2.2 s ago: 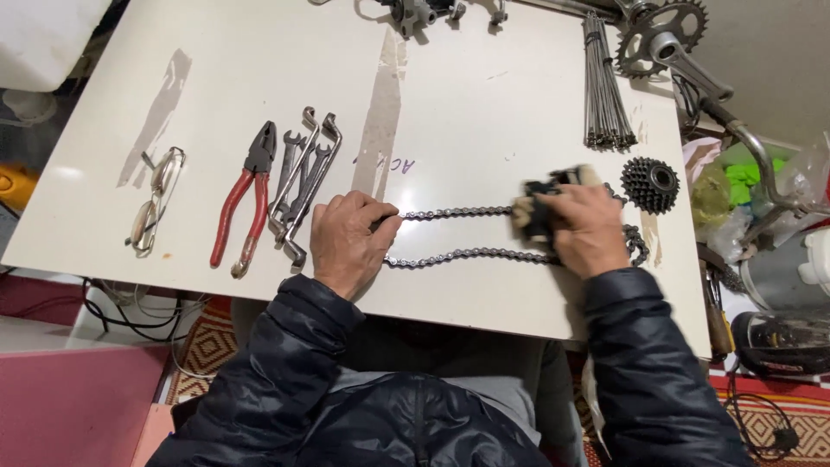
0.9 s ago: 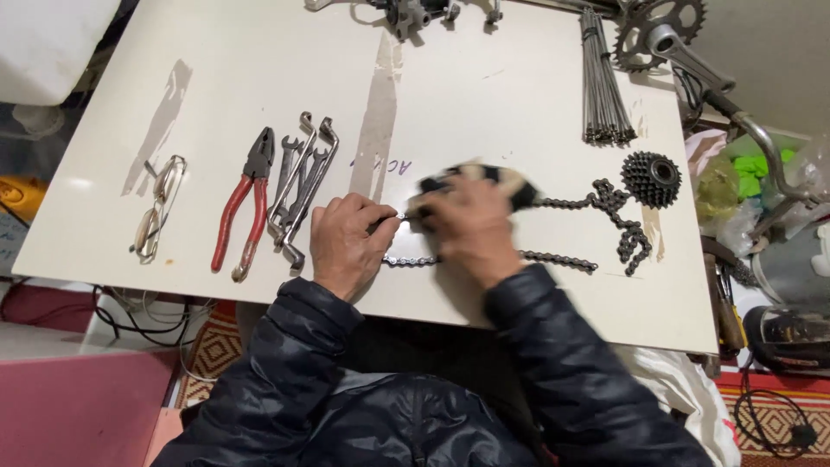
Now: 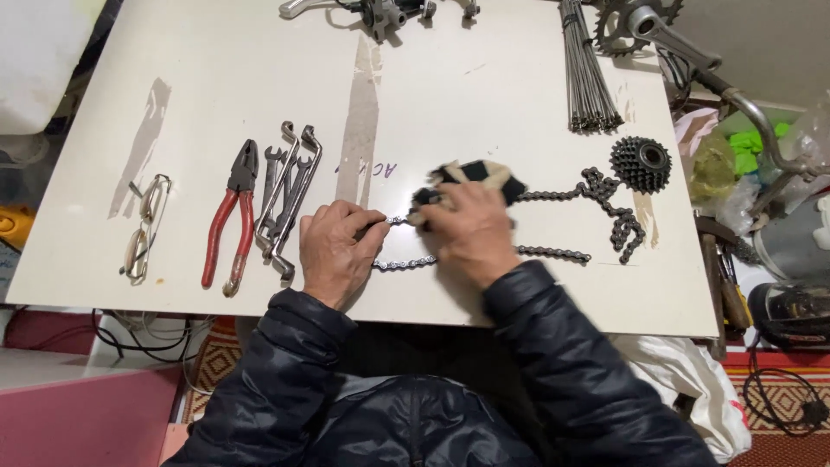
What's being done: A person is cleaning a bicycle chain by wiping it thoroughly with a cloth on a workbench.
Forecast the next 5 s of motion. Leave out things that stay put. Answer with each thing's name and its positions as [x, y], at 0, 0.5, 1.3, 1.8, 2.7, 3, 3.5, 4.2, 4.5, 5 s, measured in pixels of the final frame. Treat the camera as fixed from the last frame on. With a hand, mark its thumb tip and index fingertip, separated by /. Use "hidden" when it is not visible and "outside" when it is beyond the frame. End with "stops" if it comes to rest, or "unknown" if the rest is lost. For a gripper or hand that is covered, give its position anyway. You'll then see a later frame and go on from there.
black and beige cloth: [467, 188] [513, 178] [532, 181] [496, 188] [488, 184] [547, 184] [471, 187] [551, 175] [467, 187] [554, 180]
bicycle chain: [529, 196] [449, 209] [464, 206] [444, 211] [427, 217] [465, 210] [529, 200] [468, 209] [530, 199] [465, 209]
right hand: [419, 241]/[419, 211] [485, 195]/[478, 185] [527, 192]/[521, 182] [479, 212]/[474, 198] [464, 215]/[456, 203] [544, 203]/[538, 191] [431, 225]/[425, 207] [543, 192]/[542, 177] [427, 226]/[423, 210] [555, 186]/[552, 175]

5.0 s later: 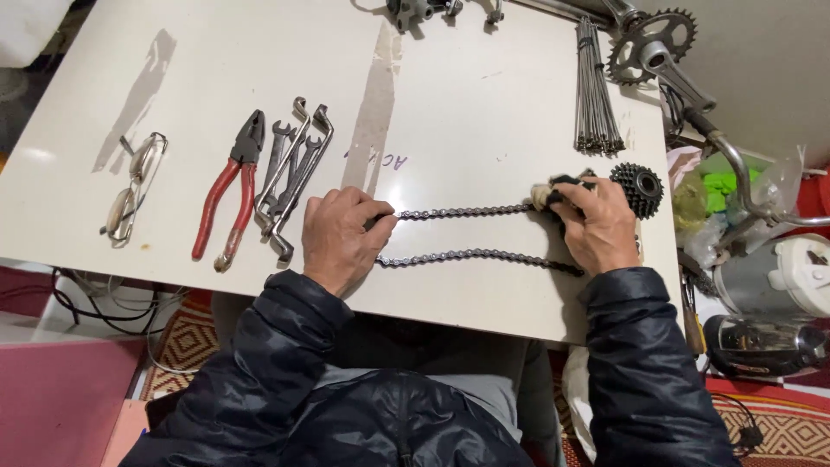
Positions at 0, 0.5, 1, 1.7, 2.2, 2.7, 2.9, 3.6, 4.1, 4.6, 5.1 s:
black and beige cloth: [560, 193] [480, 193] [619, 204] [600, 245] [589, 248] [593, 238] [602, 243] [442, 200] [562, 200] [459, 193] [528, 193]
bicycle chain: [475, 210] [428, 213] [492, 204] [487, 206] [485, 205] [485, 205] [487, 203] [535, 202] [480, 208] [531, 206] [473, 211]
right hand: [560, 200]/[558, 189] [464, 213]/[461, 197] [628, 208]/[635, 191] [561, 201]/[562, 194] [562, 194]/[560, 198] [597, 187]/[600, 205] [602, 210]/[614, 202] [444, 210]/[436, 185] [578, 215]/[567, 195] [443, 206]/[429, 199] [534, 203]/[525, 184]

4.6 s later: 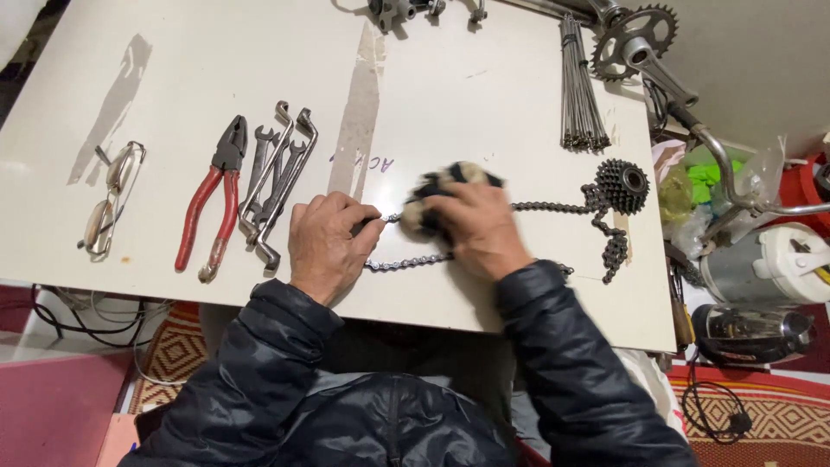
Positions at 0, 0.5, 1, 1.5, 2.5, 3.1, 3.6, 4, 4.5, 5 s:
black and beige cloth: [446, 195] [516, 192] [484, 191] [505, 192] [472, 198] [523, 211] [476, 195] [512, 199] [529, 208] [550, 212]
bicycle chain: [519, 206] [461, 212] [435, 216] [454, 214] [425, 217] [461, 214] [420, 214] [451, 209] [474, 197] [471, 203]
left hand: [382, 220]/[377, 221] [381, 219]/[376, 220] [382, 218]/[376, 222] [382, 218]/[376, 221] [383, 219]/[376, 221] [383, 220]/[378, 221] [388, 222]/[381, 218] [393, 233]/[379, 219] [414, 220]/[386, 202] [382, 205]/[379, 198]
right hand: [431, 209]/[416, 201] [522, 202]/[512, 183] [474, 216]/[466, 209] [501, 203]/[498, 191] [466, 215]/[463, 202] [512, 217]/[514, 203] [442, 214]/[454, 199] [488, 202]/[501, 195] [516, 200]/[531, 197] [540, 202]/[555, 200]

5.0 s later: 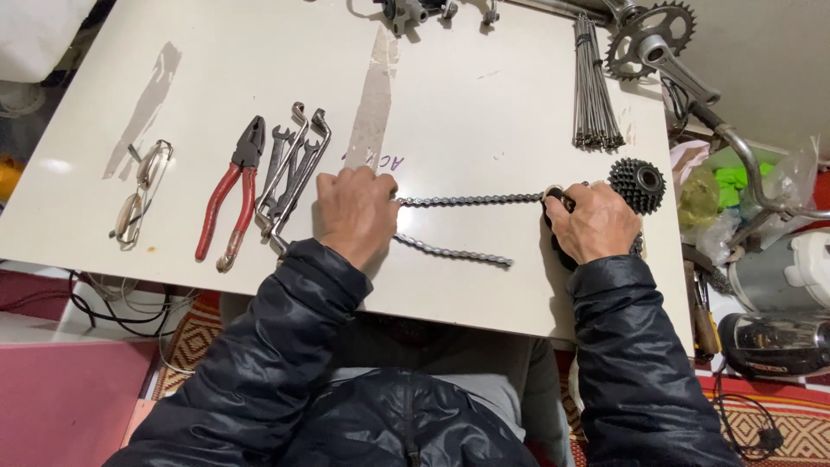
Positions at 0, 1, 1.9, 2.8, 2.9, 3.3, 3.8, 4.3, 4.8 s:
black and beige cloth: [560, 210] [436, 171] [450, 174] [442, 174] [468, 178] [546, 194] [487, 185] [492, 186] [550, 203]
bicycle chain: [480, 200] [500, 197] [515, 196] [507, 204] [537, 208] [477, 206] [436, 205] [455, 207] [480, 209]
right hand: [550, 200]/[566, 198] [400, 205]/[399, 188] [421, 202]/[421, 191] [411, 207]/[406, 196] [450, 206]/[443, 195] [537, 210]/[533, 198] [471, 208]/[464, 201] [485, 198]/[479, 184] [545, 220]/[539, 209]

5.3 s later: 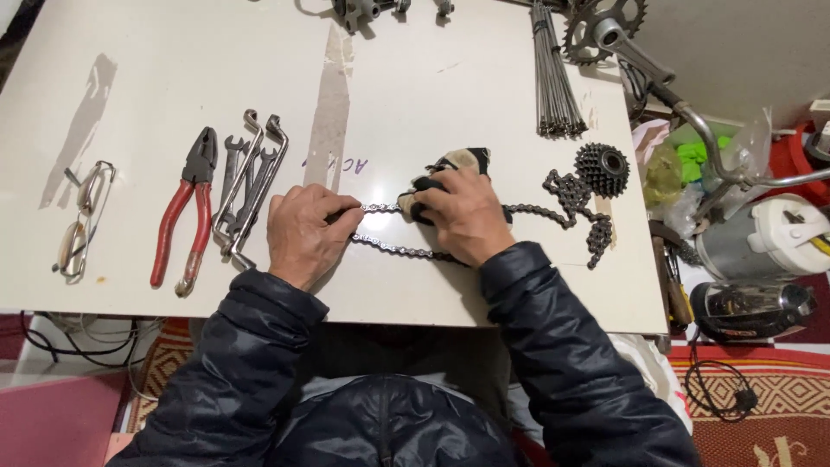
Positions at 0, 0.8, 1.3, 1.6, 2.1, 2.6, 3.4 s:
black and beige cloth: [445, 183] [419, 181] [521, 191] [466, 182] [504, 181] [540, 178] [549, 176]
bicycle chain: [514, 209] [490, 209] [451, 208] [405, 209] [442, 199] [459, 196] [442, 206]
left hand: [360, 207]/[355, 212] [363, 208]/[358, 211] [362, 209]/[359, 212] [364, 212]/[359, 214] [413, 237]/[370, 211] [384, 224]/[375, 204] [316, 231]/[319, 217]
right hand: [424, 209]/[417, 200] [397, 213]/[390, 201] [509, 212]/[509, 198] [433, 208]/[432, 195] [476, 196]/[486, 190] [508, 190]/[521, 185] [526, 189]/[538, 186]

